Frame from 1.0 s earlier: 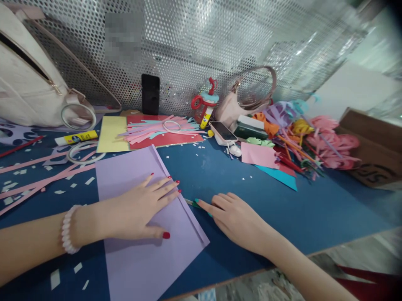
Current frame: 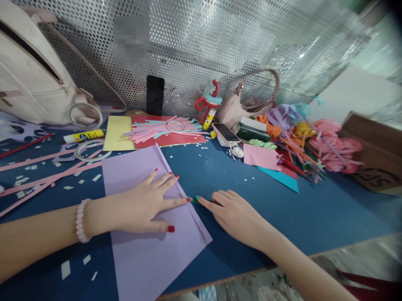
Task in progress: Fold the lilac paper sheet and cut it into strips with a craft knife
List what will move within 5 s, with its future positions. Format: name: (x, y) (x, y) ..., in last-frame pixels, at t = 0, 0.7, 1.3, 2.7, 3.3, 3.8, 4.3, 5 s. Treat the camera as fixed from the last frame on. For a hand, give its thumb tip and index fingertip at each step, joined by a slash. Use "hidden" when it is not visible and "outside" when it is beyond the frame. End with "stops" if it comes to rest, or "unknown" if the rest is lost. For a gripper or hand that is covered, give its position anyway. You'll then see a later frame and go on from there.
green craft knife: (198, 202) (195, 195) (187, 185) (180, 176) (179, 172) (176, 170) (170, 160) (172, 162)
left hand: (172, 230)/(190, 201) (173, 232)/(187, 201) (173, 233)/(187, 201) (167, 216)/(179, 189) (159, 187)/(169, 168) (157, 189)/(169, 173) (157, 190)/(169, 173) (153, 163)/(160, 150)
right hand: (215, 208)/(198, 199) (214, 199)/(198, 193) (207, 189)/(192, 184) (200, 180)/(188, 175) (197, 176)/(184, 172) (194, 172)/(182, 168) (185, 163)/(176, 159) (188, 165)/(178, 161)

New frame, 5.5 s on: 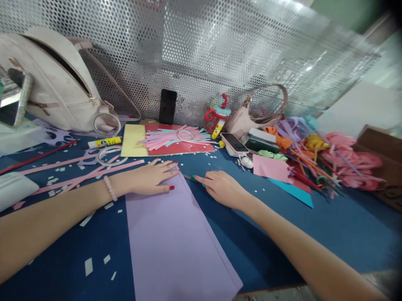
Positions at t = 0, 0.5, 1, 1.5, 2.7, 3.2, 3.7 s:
lilac paper sheet: (173, 238) (173, 237) (173, 239) (173, 239) (164, 220) stops
green craft knife: (195, 180) (191, 176) (190, 173) (188, 164) (201, 160) stops
lilac paper strip: hidden hidden hidden hidden (217, 197) (176, 132) (176, 133)
left hand: (172, 189)/(181, 172) (171, 192)/(183, 177) (171, 192)/(182, 177) (171, 191)/(181, 177) (178, 162)/(177, 164) (159, 137)/(157, 132) (157, 144)/(156, 138)
right hand: (206, 184)/(194, 178) (203, 180)/(192, 175) (203, 177)/(192, 172) (196, 168)/(187, 163) (204, 178)/(198, 177) (198, 126)/(199, 117) (195, 135)/(193, 137)

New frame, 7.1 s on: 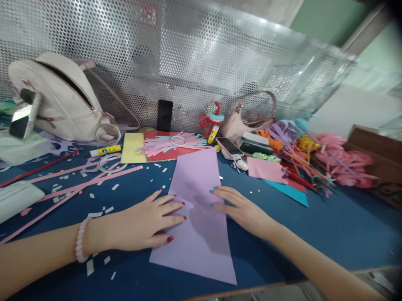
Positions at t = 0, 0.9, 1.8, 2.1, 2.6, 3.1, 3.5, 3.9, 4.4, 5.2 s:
lilac paper sheet: (197, 209) (202, 204) (202, 200) (202, 201) (207, 203) (202, 202) stops
left hand: (170, 237)/(185, 221) (160, 238)/(157, 246) (150, 271)/(156, 251) (145, 268)/(157, 246) (120, 292)/(146, 253) (150, 218)/(153, 227) (151, 226)/(151, 230) (148, 226)/(151, 230) (144, 230)/(150, 230) (146, 230)/(147, 228)
right hand: (227, 205)/(213, 208) (192, 236)/(196, 242) (175, 228)/(179, 234) (171, 231)/(179, 235) (173, 229)/(181, 232) (173, 228)/(178, 235) (162, 231)/(166, 237) (161, 229)/(166, 237) (161, 228)/(166, 237) (166, 249)/(156, 247)

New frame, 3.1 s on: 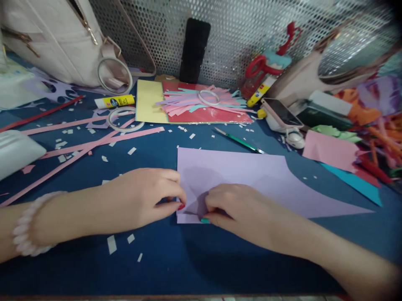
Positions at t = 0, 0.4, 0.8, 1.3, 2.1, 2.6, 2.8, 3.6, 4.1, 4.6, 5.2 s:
lilac paper sheet: (240, 181) (239, 182) (238, 181) (239, 182) (240, 185) (241, 186) (241, 186) (241, 188) (238, 188) (237, 188) (245, 201)
left hand: (180, 201)/(183, 210) (179, 207)/(181, 213) (176, 207)/(180, 213) (172, 211)/(180, 214) (174, 212)/(176, 212) (173, 212)/(176, 214) (172, 212)/(175, 214) (173, 212)/(175, 213) (172, 211)/(174, 213) (172, 211)/(174, 213) (180, 251)/(192, 250)
right hand: (208, 213)/(213, 222) (193, 215)/(198, 222) (193, 212)/(200, 224) (193, 212)/(200, 225) (201, 238)/(186, 233) (226, 243)/(206, 237) (237, 240)/(217, 236) (273, 240)/(247, 234) (289, 240)/(265, 229) (301, 241)/(279, 228) (297, 263)/(268, 247)

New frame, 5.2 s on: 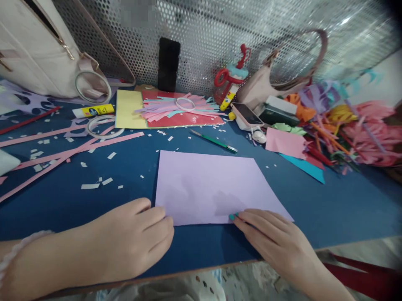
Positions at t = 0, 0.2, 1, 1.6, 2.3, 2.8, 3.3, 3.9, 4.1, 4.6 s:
lilac paper sheet: (212, 188) (212, 188) (220, 185) (218, 183) (217, 183) (217, 183) (218, 183) (219, 185) stops
right hand: (251, 231)/(232, 224) (251, 230)/(235, 225) (226, 213)/(227, 220) (222, 208)/(223, 215) (220, 207)/(225, 216) (221, 207)/(225, 216) (220, 219)/(207, 214) (222, 232)/(211, 219) (221, 233)/(211, 219) (177, 251)/(176, 217)

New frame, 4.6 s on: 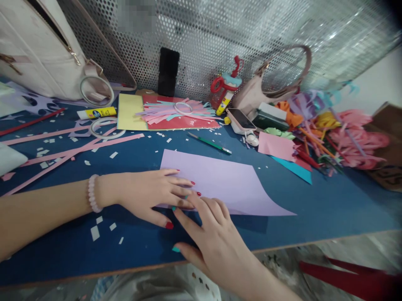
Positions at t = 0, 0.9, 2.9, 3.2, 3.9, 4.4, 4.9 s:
lilac paper sheet: (214, 183) (213, 182) (200, 186) (197, 191) (200, 187) stops
right hand: (175, 241)/(174, 211) (207, 226)/(199, 215) (235, 221)/(221, 221) (229, 227)/(217, 225) (218, 208)/(218, 217) (218, 210)/(213, 216) (203, 241)/(190, 228)

